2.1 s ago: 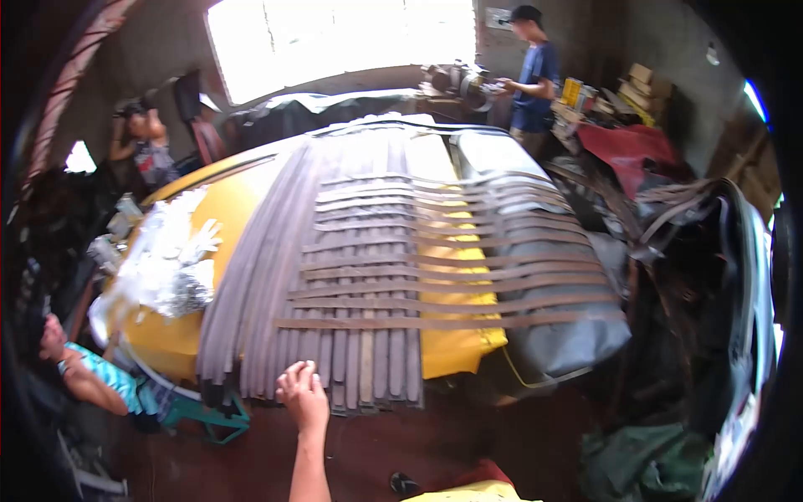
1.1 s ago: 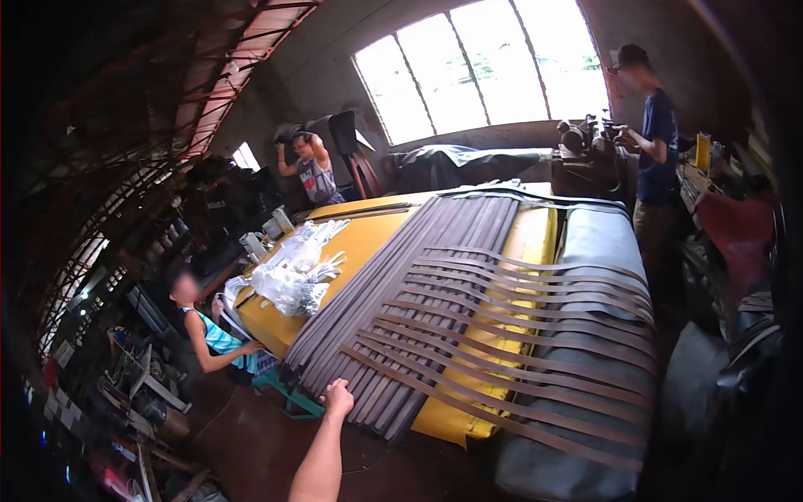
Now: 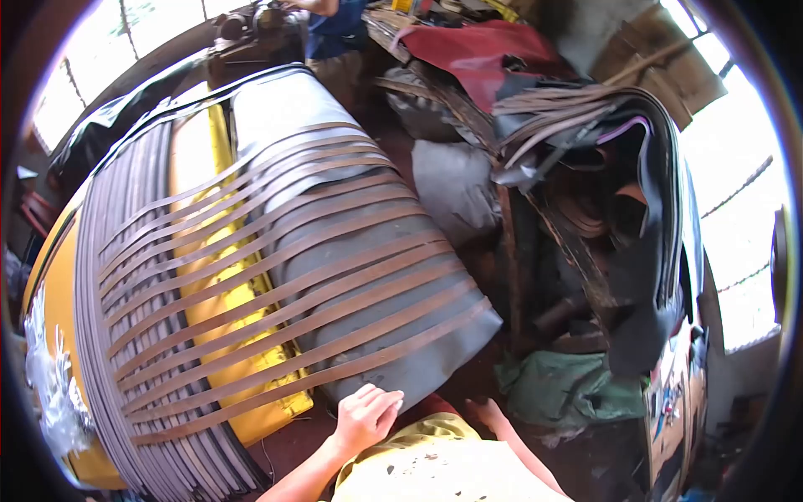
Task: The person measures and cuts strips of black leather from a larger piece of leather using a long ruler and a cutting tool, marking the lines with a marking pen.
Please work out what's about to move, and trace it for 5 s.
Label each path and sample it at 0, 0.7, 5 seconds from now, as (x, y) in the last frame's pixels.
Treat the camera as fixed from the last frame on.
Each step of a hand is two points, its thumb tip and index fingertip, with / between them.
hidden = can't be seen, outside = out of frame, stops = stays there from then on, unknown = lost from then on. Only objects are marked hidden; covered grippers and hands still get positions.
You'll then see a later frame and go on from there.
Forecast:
left hand: (397, 401)/(400, 398) (408, 381)/(408, 382) (659, 466)/(661, 463)
right hand: (467, 402)/(469, 407) (488, 332)/(488, 339) outside

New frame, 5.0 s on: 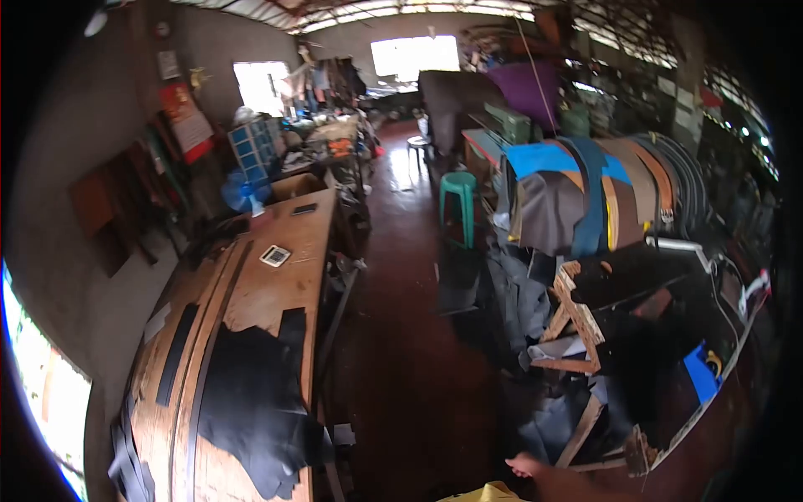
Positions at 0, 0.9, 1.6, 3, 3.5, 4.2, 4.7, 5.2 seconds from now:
left hand: outside/(260, 501) (329, 387)/(326, 385) (344, 340)/(342, 340) unknown
right hand: (504, 461)/(512, 470) (482, 467)/(484, 474) (506, 382)/(503, 391) unknown

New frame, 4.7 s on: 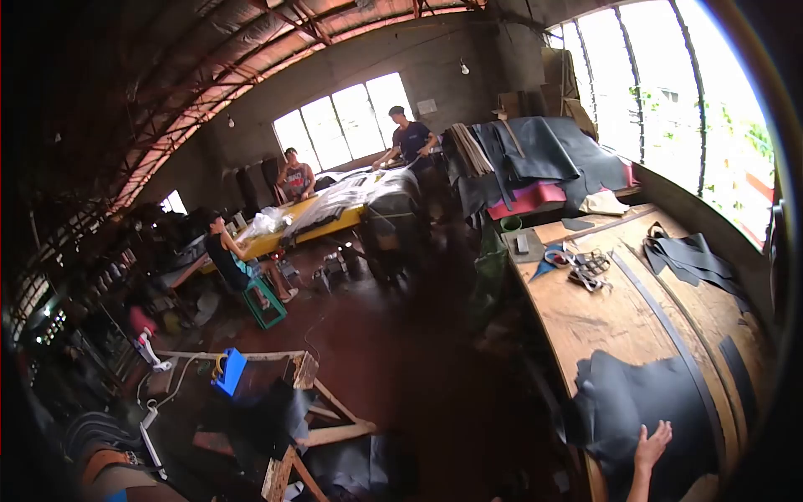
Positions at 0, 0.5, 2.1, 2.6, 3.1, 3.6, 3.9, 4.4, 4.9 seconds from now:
dark-handled cutting knife: hidden hidden hidden hidden hidden hidden (734, 410) (726, 386) (708, 343)
thin black leather trimming: hidden hidden hidden hidden hidden hidden (717, 441) (717, 441) (706, 410)

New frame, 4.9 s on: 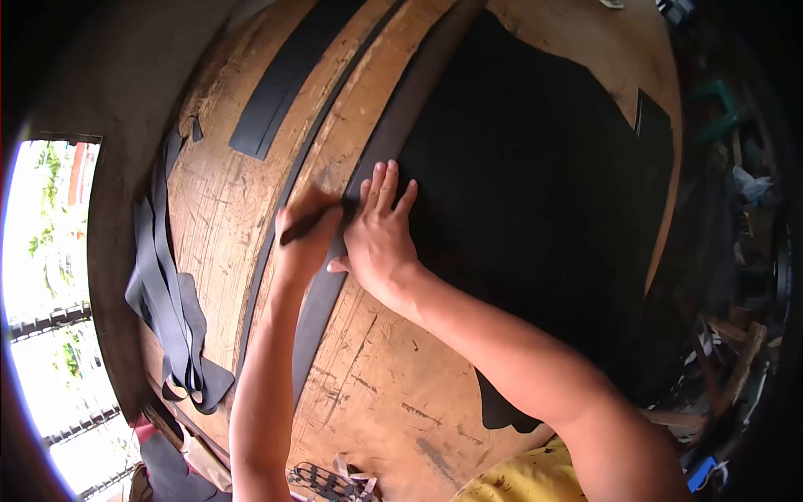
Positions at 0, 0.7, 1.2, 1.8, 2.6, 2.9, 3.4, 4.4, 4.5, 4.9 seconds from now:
large black leather piece: (521, 201) (521, 201) (521, 201) (521, 201) (521, 201) (521, 201) (521, 201) (496, 196) (485, 192) (475, 183)
long wide dark ruler: (386, 138) (386, 138) (386, 138) (386, 138) (386, 138) (386, 138) (386, 138) (396, 141) (397, 141) (405, 147)
dark-handled cutting knife: (309, 223) (309, 231) (328, 233) hidden outside (402, 487) (415, 484) stops
thin black leather trimming: (381, 116) (334, 222) (339, 225) hidden hidden hidden hidden hidden hidden hidden
left hand: (333, 221)/(332, 212) (334, 231)/(322, 217) (343, 245)/(343, 224) unknown
right hand: (341, 261)/(367, 187) (362, 259)/(367, 181) (450, 260)/(429, 185) (459, 266)/(444, 207) (625, 286)/(623, 233) (616, 266)/(615, 201) (557, 51)/(541, 31) outside outside outside

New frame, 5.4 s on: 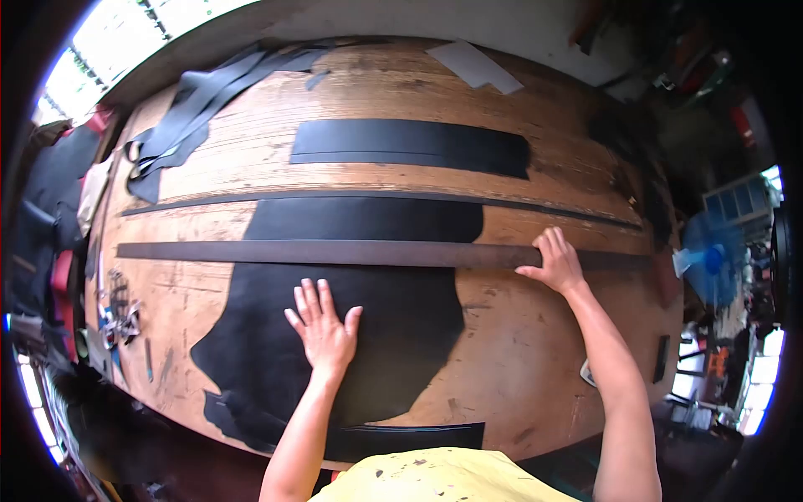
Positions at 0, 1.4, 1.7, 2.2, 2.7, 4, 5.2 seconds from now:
large black leather piece: (341, 314) (327, 327) stops
long wide dark ruler: (395, 254) (399, 216) stops
dark-handled cutting knife: (148, 359) (148, 350) (150, 334) (219, 308) (388, 249) (297, 226) (216, 159)
left hand: (357, 309)/(320, 283) (156, 351)/(147, 349) (155, 339)/(148, 333) (168, 327)/(168, 322) (411, 256)/(423, 250) (315, 242)/(318, 238) (241, 183)/(236, 184)
right hand: (519, 272)/(541, 247) (234, 315)/(250, 283) (227, 312)/(240, 281) (331, 295)/(390, 280) (377, 299)/(423, 283) (361, 307)/(426, 279) (354, 256)/(347, 259)

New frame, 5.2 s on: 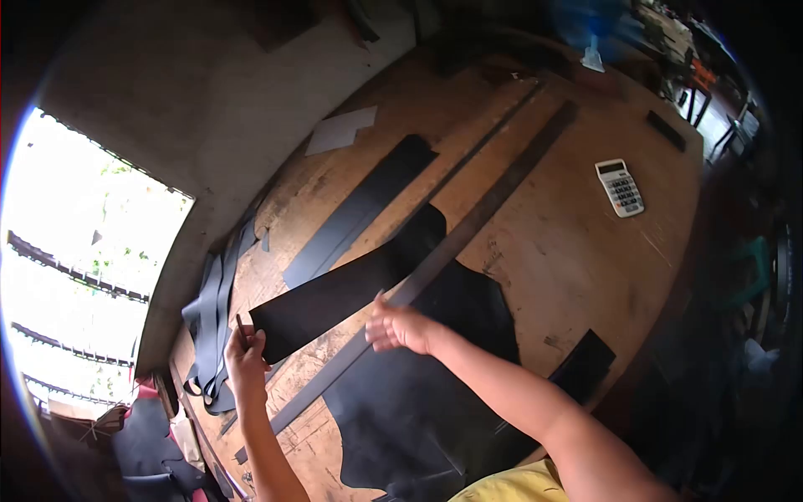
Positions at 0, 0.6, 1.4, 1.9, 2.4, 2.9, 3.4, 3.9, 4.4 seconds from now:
large black leather piece: (427, 383) (427, 383) (427, 383) (427, 383) (427, 383) (428, 385) (417, 366) (406, 347) (402, 350)
long wide dark ruler: (427, 271) (427, 271) (427, 271) (427, 271) (427, 271) (402, 302) (391, 295) (404, 291) (399, 305)
dark-handled cutting knife: (241, 331) (256, 286) (398, 496) outside stops
wide black leather strip: (345, 289) (345, 218) (494, 441) (502, 426) stops
left hand: (266, 332)/(264, 335) (271, 283)/(270, 285) (405, 497)/(401, 497) (412, 476)/(371, 475) (436, 383)/(396, 385) (434, 381)/(395, 383) unknown
right hand: (375, 314)/(378, 322) (400, 154)/(408, 156) (594, 368)/(597, 352) (573, 321)/(576, 288) (507, 237)/(496, 194) (492, 223)/(481, 188) (482, 202)/(477, 166) (486, 210)/(480, 177) (489, 219)/(482, 186)

